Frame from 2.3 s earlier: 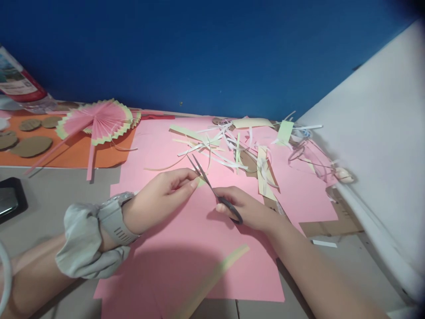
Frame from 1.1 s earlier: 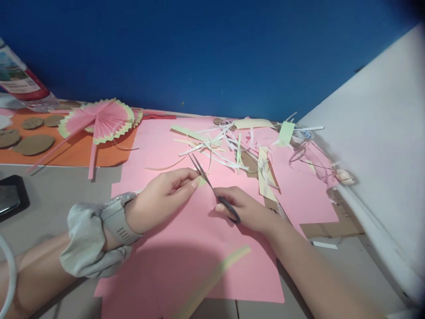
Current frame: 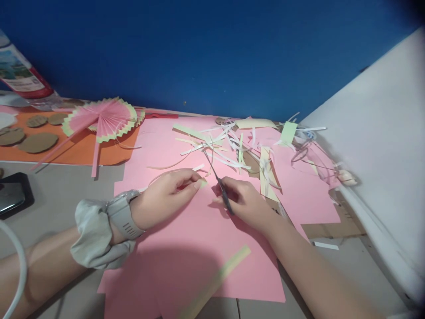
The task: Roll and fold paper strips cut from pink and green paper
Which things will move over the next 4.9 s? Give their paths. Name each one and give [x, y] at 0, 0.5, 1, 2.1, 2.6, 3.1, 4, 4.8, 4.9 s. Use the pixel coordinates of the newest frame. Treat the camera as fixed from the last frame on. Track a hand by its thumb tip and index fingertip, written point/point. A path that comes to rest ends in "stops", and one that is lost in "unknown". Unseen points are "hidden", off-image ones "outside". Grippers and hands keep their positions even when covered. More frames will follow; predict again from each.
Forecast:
black-handled scissors: [218, 181] [215, 180] [210, 181] [232, 165] [284, 152] [278, 153] [256, 156] [245, 158] [244, 158]
left hand: [200, 183]/[203, 189] [189, 162]/[197, 174] [205, 182]/[203, 186] [178, 154]/[174, 159] [177, 150]/[174, 171] [188, 162]/[188, 164] [179, 156]/[178, 173] [185, 146]/[183, 167] [173, 136]/[169, 143]
right hand: [215, 195]/[224, 198] [221, 190]/[222, 177] [218, 190]/[220, 175] [228, 177]/[236, 160] [273, 158]/[251, 158] [267, 160]/[247, 162] [239, 165]/[237, 172] [230, 172]/[232, 178] [229, 173]/[232, 181]

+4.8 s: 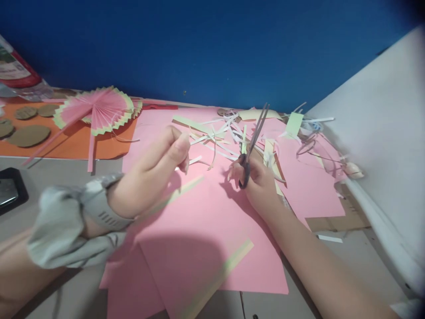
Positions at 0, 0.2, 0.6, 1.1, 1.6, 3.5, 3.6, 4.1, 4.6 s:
black-handled scissors: [250, 151] [249, 151] [246, 154] [245, 153] [252, 149] hidden hidden hidden [226, 156]
pink paper sheet with green edge strips: [193, 235] [193, 235] [193, 235] [193, 235] [193, 235] [208, 176] [206, 175] [215, 163] [201, 180]
left hand: [187, 137]/[185, 160] [173, 126]/[169, 134] [150, 123]/[148, 123] [147, 122]/[144, 127] [178, 205]/[166, 189] [169, 141]/[170, 149] [166, 139]/[170, 145] [174, 138]/[169, 159] [160, 162]/[161, 178]
right hand: [233, 165]/[235, 171] [233, 167]/[236, 175] [230, 167]/[231, 172] [231, 168]/[232, 173] [236, 166]/[236, 167] [254, 160]/[238, 170] [235, 169]/[239, 183] [244, 162]/[247, 176] [231, 170]/[234, 183]

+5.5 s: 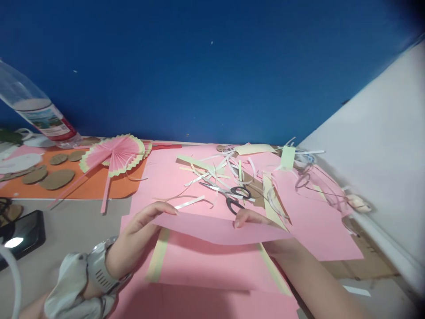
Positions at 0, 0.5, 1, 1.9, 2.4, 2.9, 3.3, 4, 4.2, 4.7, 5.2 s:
pink paper sheet with green edge strips: [214, 245] [211, 235] [214, 250] [223, 298] [217, 297] [218, 298] [218, 293] [218, 283] [211, 283] stops
left hand: [169, 215]/[175, 215] [174, 215]/[186, 209] [161, 213]/[172, 229] [207, 284]/[208, 235] [206, 287]/[202, 248] [207, 286]/[208, 236] [207, 265]/[204, 213] [200, 235]/[187, 244] [197, 230]/[178, 241] [195, 226]/[185, 243] [194, 223]/[186, 241]
right hand: [252, 229]/[238, 225] [236, 217]/[225, 216] [245, 224]/[249, 236] [208, 261]/[213, 253] [228, 213]/[230, 223] [260, 192]/[257, 199] [209, 269]/[230, 264] [218, 221]/[225, 234] [214, 225]/[225, 236] [218, 217]/[228, 233] [218, 215]/[231, 232]

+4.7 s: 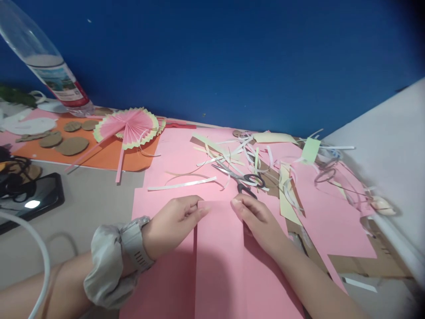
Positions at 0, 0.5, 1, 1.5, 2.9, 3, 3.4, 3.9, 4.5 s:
pink paper sheet with green edge strips: [220, 261] [222, 259] [222, 259] [222, 260] [214, 254] [212, 253] [211, 250] [211, 243] [220, 217]
left hand: [209, 205]/[198, 219] [208, 201]/[199, 218] [208, 201]/[199, 219] [207, 201]/[199, 219] [198, 192]/[194, 208] [196, 190]/[193, 206] [194, 187]/[191, 202] [193, 185]/[191, 200] [220, 195]/[209, 215]
right hand: [233, 199]/[242, 216] [233, 197]/[245, 215] [235, 199]/[242, 215] [235, 199]/[245, 216] [228, 203]/[242, 222] [229, 203]/[242, 222] [226, 206]/[240, 224] [226, 208]/[242, 224] [242, 198]/[249, 218]

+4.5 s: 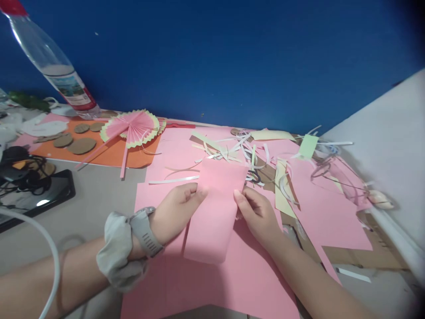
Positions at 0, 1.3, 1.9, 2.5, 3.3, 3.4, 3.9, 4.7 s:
pink paper sheet with green edge strips: [215, 208] [221, 202] [215, 190] [208, 185] [200, 178] [199, 177] [222, 191] [219, 168]
left hand: [214, 187]/[204, 206] [214, 182]/[225, 187] [207, 177]/[215, 180] [200, 172]/[207, 175] [190, 168]/[195, 173] [189, 168]/[194, 170] [216, 182]/[221, 171] [208, 177]/[215, 173]
right hand: [235, 192]/[243, 210] [239, 189]/[248, 207] [229, 194]/[244, 209] [223, 196]/[244, 209] [220, 199]/[238, 212] [221, 200]/[237, 212] [234, 196]/[246, 213] [227, 201]/[242, 220]

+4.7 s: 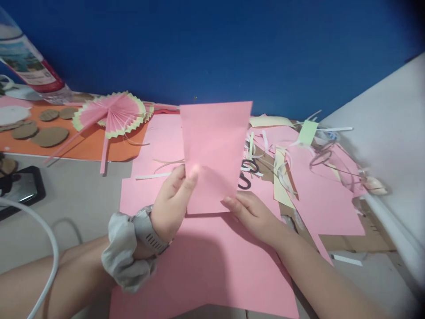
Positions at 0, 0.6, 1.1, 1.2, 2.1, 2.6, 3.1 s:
pink paper sheet with green edge strips: [214, 159] [229, 168] [242, 182] [249, 178] [229, 166] [240, 167] [235, 166]
left hand: [202, 170]/[210, 165] [226, 200]/[220, 209] [220, 192]/[216, 192] [219, 188]/[218, 185] [215, 186]/[205, 214] [225, 199]/[217, 217] [216, 188]/[214, 214]
right hand: [223, 196]/[239, 215] [237, 184]/[241, 207] [247, 182]/[233, 203] [248, 183]/[237, 213] [322, 160]/[285, 184] [250, 178]/[254, 203] [285, 163]/[276, 186]

